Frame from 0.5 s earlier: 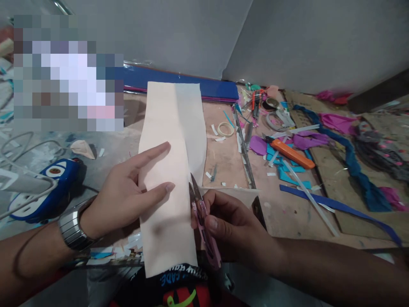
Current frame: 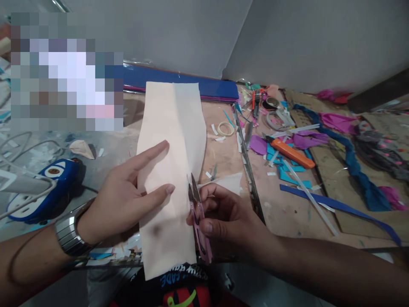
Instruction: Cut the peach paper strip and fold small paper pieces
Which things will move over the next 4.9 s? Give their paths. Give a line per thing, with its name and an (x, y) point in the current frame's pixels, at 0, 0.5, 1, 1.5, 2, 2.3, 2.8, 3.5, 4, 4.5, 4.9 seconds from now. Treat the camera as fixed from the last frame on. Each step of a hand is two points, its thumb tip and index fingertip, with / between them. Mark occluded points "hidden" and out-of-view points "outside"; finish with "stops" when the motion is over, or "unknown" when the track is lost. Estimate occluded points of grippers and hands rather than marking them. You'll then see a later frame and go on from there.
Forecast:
peach paper strip: (164, 177) (165, 179) (167, 181) (167, 181) (167, 181) (168, 181) (169, 183) (172, 191) stops
pink-handled scissors: (198, 215) (199, 215) (199, 217) (199, 217) (198, 216) (200, 214) (202, 211) (206, 202) (201, 204) (201, 206) (202, 207)
white paper sheet: (192, 133) (194, 131) (196, 132) (196, 132) (198, 131) (201, 132) (205, 133) (193, 122) (197, 130) stops
left hand: (171, 185)/(165, 144) (173, 188)/(167, 146) (175, 189)/(169, 148) (175, 191)/(169, 146) (176, 192)/(169, 145) (177, 192)/(175, 150) (177, 197)/(178, 154) (175, 188)/(176, 153) (170, 180)/(174, 158) unknown
right hand: (200, 228)/(203, 204) (200, 222)/(207, 217) (199, 221)/(211, 214) (198, 219)/(214, 213) (198, 217)/(216, 215) (201, 214)/(218, 213) (200, 210)/(222, 214) (204, 204)/(225, 210) (199, 206)/(220, 209) (199, 207)/(219, 212) (201, 210)/(224, 213)

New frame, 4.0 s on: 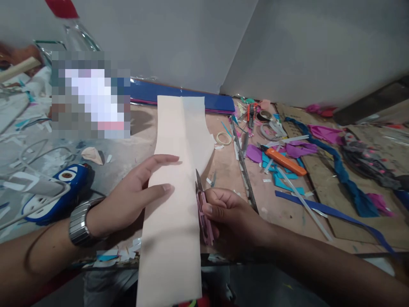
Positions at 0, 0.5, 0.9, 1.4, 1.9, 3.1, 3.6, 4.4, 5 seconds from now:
pink-handled scissors: (203, 206) (203, 208) (204, 209) (204, 216) (204, 216) (206, 213) (206, 215) (207, 220) (207, 218)
white paper sheet: (199, 141) (198, 142) (198, 142) (199, 148) (195, 148) (199, 145) stops
right hand: (201, 207)/(220, 212) (201, 208)/(219, 214) (203, 211)/(223, 215) (204, 217)/(226, 218) (203, 217)/(224, 218) (204, 214)/(224, 217) (205, 217)/(225, 217) (206, 224)/(228, 222) (205, 219)/(224, 221)

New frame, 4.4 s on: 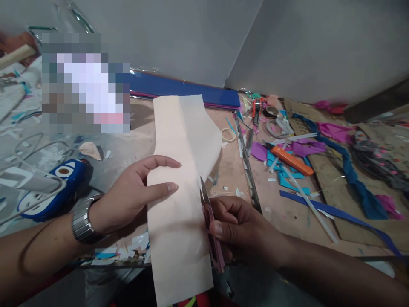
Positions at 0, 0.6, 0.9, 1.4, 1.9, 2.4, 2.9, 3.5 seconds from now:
white paper sheet: (204, 141) (204, 141) (206, 141) (208, 143) (210, 146) (210, 152) (209, 151) (208, 147)
left hand: (182, 185)/(176, 168) (182, 187)/(178, 170) (183, 189)/(178, 170) (182, 189)/(177, 172) (182, 190)/(181, 175) (182, 194)/(182, 173) (183, 196)/(183, 174) (177, 176)/(173, 157)
right hand: (209, 227)/(232, 224) (208, 221)/(227, 222) (206, 219)/(226, 220) (205, 224)/(227, 223) (209, 220)/(228, 221) stops

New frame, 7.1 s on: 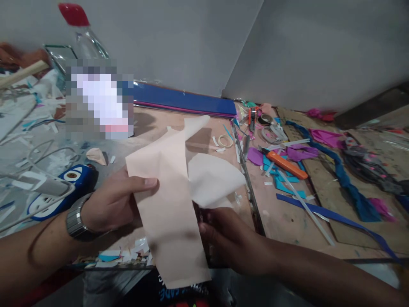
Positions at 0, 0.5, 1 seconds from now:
peach paper strip: (167, 203) (159, 207) (169, 206)
white paper sheet: (213, 176) (220, 197) (224, 190)
left hand: (164, 179)/(174, 151) (163, 178)/(171, 151) (175, 195)/(178, 161)

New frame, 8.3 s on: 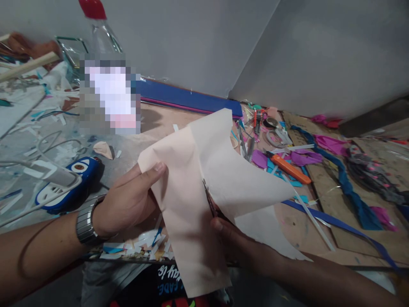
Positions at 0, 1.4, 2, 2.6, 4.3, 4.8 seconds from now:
peach paper strip: (184, 205) (189, 209) (185, 208) (186, 209) (179, 181) (179, 182)
white paper sheet: (236, 181) (244, 186) (228, 187) (227, 191) (225, 195) (225, 195)
left hand: (171, 161)/(175, 140) (180, 173)/(195, 164) (182, 178)/(192, 181) (181, 179)/(195, 176) (163, 155)/(188, 158) (165, 157)/(188, 160)
right hand: (208, 215)/(185, 204) (213, 214)/(191, 205) (218, 219)/(206, 213) (218, 217)/(202, 213) (214, 219)/(204, 224) (214, 219)/(202, 225)

